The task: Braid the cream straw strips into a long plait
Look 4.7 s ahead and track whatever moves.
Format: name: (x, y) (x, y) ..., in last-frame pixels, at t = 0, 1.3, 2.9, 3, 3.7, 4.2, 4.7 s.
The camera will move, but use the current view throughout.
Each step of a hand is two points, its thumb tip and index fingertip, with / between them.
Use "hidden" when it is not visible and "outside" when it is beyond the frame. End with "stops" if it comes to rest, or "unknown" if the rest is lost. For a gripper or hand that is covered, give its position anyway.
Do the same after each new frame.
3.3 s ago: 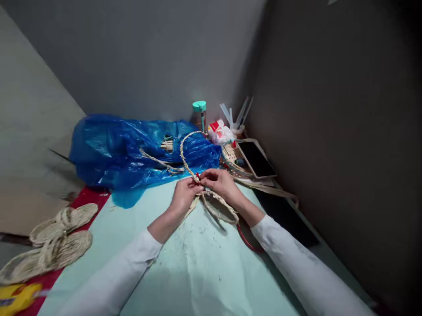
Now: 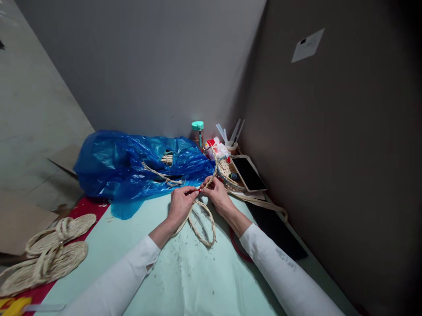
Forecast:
braided cream straw plait: (202, 188) (199, 192) (193, 185) (193, 184) (193, 185) (196, 186) (192, 185)
right hand: (202, 190)/(205, 184) (203, 191)/(199, 195) (199, 190)/(193, 191) (198, 189)/(193, 192) (197, 190)/(196, 193) stops

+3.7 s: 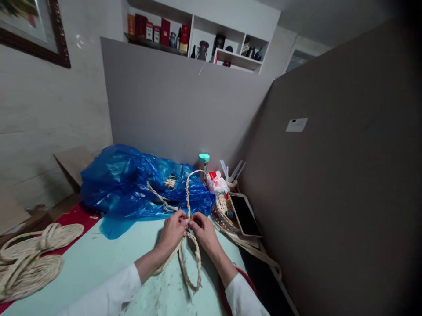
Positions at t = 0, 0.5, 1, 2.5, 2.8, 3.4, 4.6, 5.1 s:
red tie string: (189, 219) (193, 221) (190, 219) (193, 224) (195, 222) (197, 218) stops
left hand: (188, 220)/(188, 223) (191, 223)/(194, 225) (192, 225)/(189, 223) (191, 231)/(189, 234) (194, 230)/(190, 232) (195, 224)/(195, 217) (196, 220)/(193, 223) (196, 221)/(193, 221)
right hand: (193, 221)/(191, 224) (197, 222)/(194, 224) (195, 222)/(193, 224) (195, 230)/(192, 227) (198, 227)/(195, 223) (202, 220)/(198, 218) (203, 220)/(204, 214) (203, 220)/(205, 216)

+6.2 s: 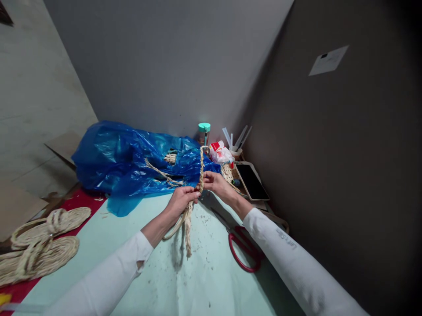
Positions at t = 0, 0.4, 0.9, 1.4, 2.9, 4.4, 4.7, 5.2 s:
braided cream straw plait: (201, 185) (205, 190) (207, 191) (210, 191) (204, 163) (177, 151) (180, 157) (184, 157)
left hand: (201, 193)/(200, 195) (203, 194)/(202, 194) (205, 196)/(203, 199) (207, 197)/(208, 198) (170, 204)/(190, 213) (187, 201)/(186, 206) (186, 198)/(185, 202) (197, 193)/(198, 193)
right hand: (196, 186)/(201, 183) (207, 190)/(208, 191) (210, 184)/(212, 184) (212, 173)/(209, 179) (202, 58)/(196, 58) (199, 182)/(197, 178) (193, 199)/(193, 196) (197, 199)/(198, 202)

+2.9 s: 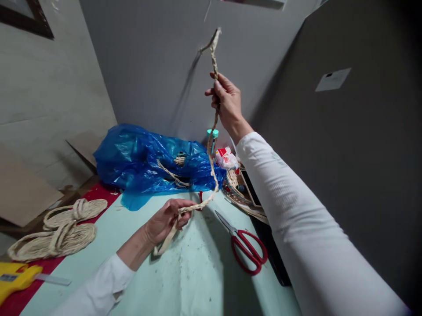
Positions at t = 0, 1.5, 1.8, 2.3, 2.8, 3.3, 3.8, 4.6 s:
braided cream straw plait: (212, 167) (187, 155) (189, 160) (193, 161) (190, 157) stops
left hand: (180, 201)/(197, 212) (194, 201)/(193, 207) (193, 198)/(192, 203) (203, 195)/(203, 195) (199, 192)/(199, 191) (198, 192)/(200, 194) (198, 199)/(205, 200) unknown
right hand: (215, 76)/(210, 74) (205, 185)/(203, 181) (199, 201)/(199, 198) (203, 201)/(203, 203) (201, 203)/(199, 206) (205, 212)/(200, 212) (204, 201)/(199, 199) (213, 184)/(211, 192)

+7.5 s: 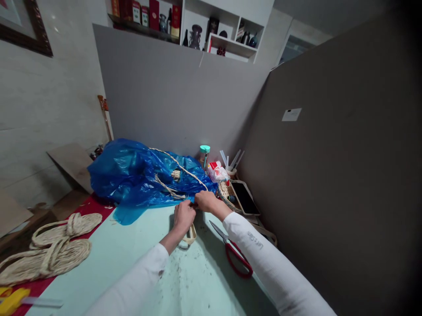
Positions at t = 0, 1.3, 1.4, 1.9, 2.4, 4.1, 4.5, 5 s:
braided cream straw plait: (183, 169) (190, 172) (190, 172) (187, 168) (184, 167) (194, 172) stops
left hand: (194, 207)/(196, 210) (196, 204)/(196, 207) (195, 204)/(196, 207) (194, 205)/(194, 208) (193, 207)/(194, 208) (191, 222)/(190, 232) (198, 229)/(197, 239) (204, 215)/(197, 221)
right hand: (193, 204)/(194, 197) (198, 202)/(200, 202) (198, 204)/(200, 204) (197, 203)/(198, 204) (196, 209)/(198, 204) (198, 216)/(195, 224) (199, 218)/(198, 226) (196, 220)/(195, 227)

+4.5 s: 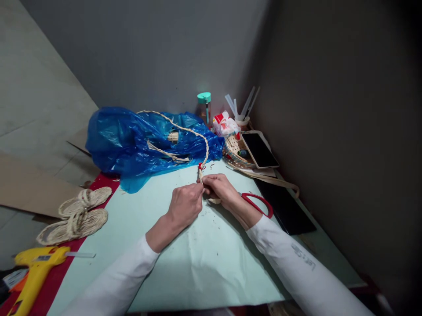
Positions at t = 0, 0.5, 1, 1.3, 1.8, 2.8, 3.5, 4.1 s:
braided cream straw plait: (187, 130) (187, 128) (192, 128) (189, 128) (185, 129) (182, 129) (178, 129) (183, 128)
loose cream straw strip: (270, 180) (270, 180) (270, 180) (270, 180) (270, 180) (258, 173) (206, 192) (205, 196)
left hand: (201, 191)/(202, 199) (208, 176)/(200, 183) (208, 176)/(202, 181) (204, 178)/(199, 179) (204, 180)/(200, 184) (203, 181)/(202, 184) (198, 182)/(198, 176) (199, 172)/(204, 175)
right hand: (201, 180)/(202, 187) (200, 182)/(200, 188) (203, 183)/(203, 193) (205, 183)/(209, 194) (206, 183)/(209, 197) (273, 177)/(265, 180) (200, 191)/(198, 193) (201, 193)/(203, 203)

